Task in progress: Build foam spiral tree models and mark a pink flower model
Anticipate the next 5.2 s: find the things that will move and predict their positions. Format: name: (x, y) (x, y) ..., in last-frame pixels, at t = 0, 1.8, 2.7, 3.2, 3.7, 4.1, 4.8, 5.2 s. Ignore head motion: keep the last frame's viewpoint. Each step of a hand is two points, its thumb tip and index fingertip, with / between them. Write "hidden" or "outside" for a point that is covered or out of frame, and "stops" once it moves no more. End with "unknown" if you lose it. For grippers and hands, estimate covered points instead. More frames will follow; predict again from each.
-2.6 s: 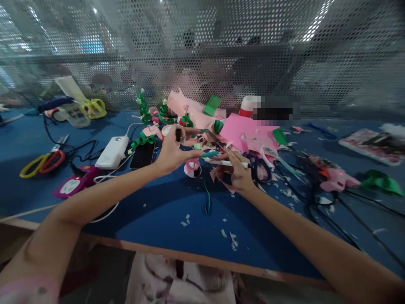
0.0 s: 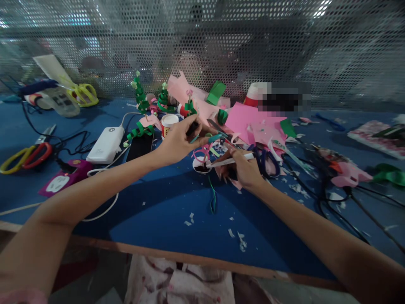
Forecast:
white marker pen: (232, 160) (234, 171) (226, 168) stops
right hand: (224, 144)/(218, 159) (219, 156)/(213, 172) (219, 154)/(211, 170) (217, 154)/(209, 169) (216, 155)/(207, 167) (217, 154)/(208, 168) (212, 158)/(207, 170) (214, 156)/(207, 169)

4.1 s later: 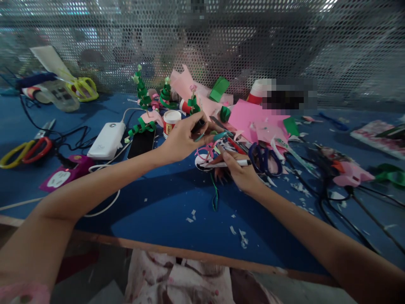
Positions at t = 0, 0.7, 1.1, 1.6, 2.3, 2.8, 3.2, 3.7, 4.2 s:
white marker pen: (226, 164) (226, 166) (228, 165) (229, 168) (231, 169) (231, 168) (229, 167) (230, 167) (232, 170)
right hand: (220, 152)/(211, 166) (216, 155)/(209, 168) (217, 153)/(209, 166) (216, 157)/(219, 174) (217, 157)/(214, 172) (219, 155)/(212, 169) (218, 155)/(212, 169) (218, 156)/(214, 170) (220, 156)/(217, 172)

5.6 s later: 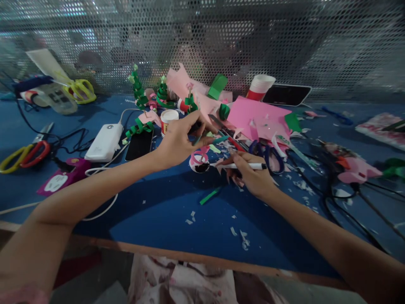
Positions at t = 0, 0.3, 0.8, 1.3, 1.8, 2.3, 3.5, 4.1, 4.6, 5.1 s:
right hand: (228, 154)/(222, 168) (225, 158)/(220, 174) (223, 160)/(218, 176) (225, 160)/(220, 176) (226, 157)/(220, 173) (227, 158)/(221, 174) (229, 155)/(222, 170) (229, 155)/(221, 171) (228, 155)/(221, 171) (235, 152)/(227, 169)

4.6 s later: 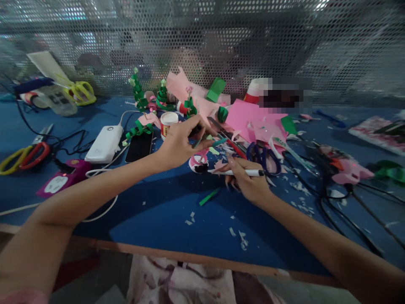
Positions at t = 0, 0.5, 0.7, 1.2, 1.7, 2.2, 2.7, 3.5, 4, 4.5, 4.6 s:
left hand: (220, 147)/(206, 138) (220, 143)/(201, 139) (220, 145)/(199, 143) (217, 143)/(200, 143) stops

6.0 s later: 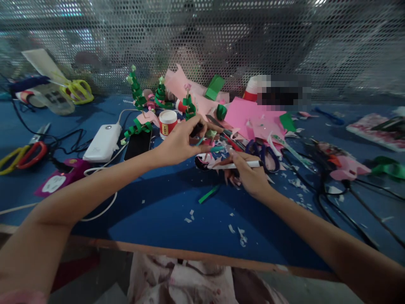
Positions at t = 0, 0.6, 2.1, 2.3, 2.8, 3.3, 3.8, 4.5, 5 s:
white marker pen: (237, 165) (236, 167) (229, 173) (229, 172) (230, 171) (228, 173) (228, 173) (228, 173) (229, 170)
pink flower model in small pot: (204, 161) hidden (196, 167) stops
right hand: (225, 152)/(222, 167) (228, 153)/(221, 167) (217, 161)/(212, 176) (216, 160)/(212, 175) (218, 158)/(215, 174) (215, 161)/(210, 176) (215, 163)/(211, 178) (216, 160)/(210, 173) (219, 157)/(216, 173)

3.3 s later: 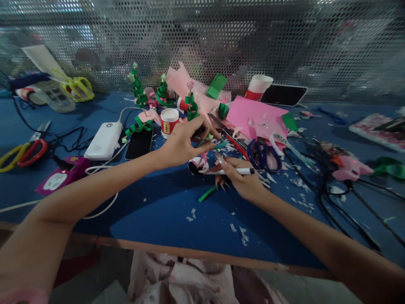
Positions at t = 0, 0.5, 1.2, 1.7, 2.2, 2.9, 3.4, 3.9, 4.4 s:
white marker pen: (230, 171) (230, 172) (230, 171) (232, 169) (234, 168) stops
right hand: (218, 160)/(212, 174) (217, 162)/(213, 177) (219, 158)/(211, 172) (222, 155)/(218, 172) (224, 154)/(219, 170) (225, 152)/(221, 169) (225, 151)/(223, 168) (228, 150)/(223, 166) (230, 150)/(224, 166)

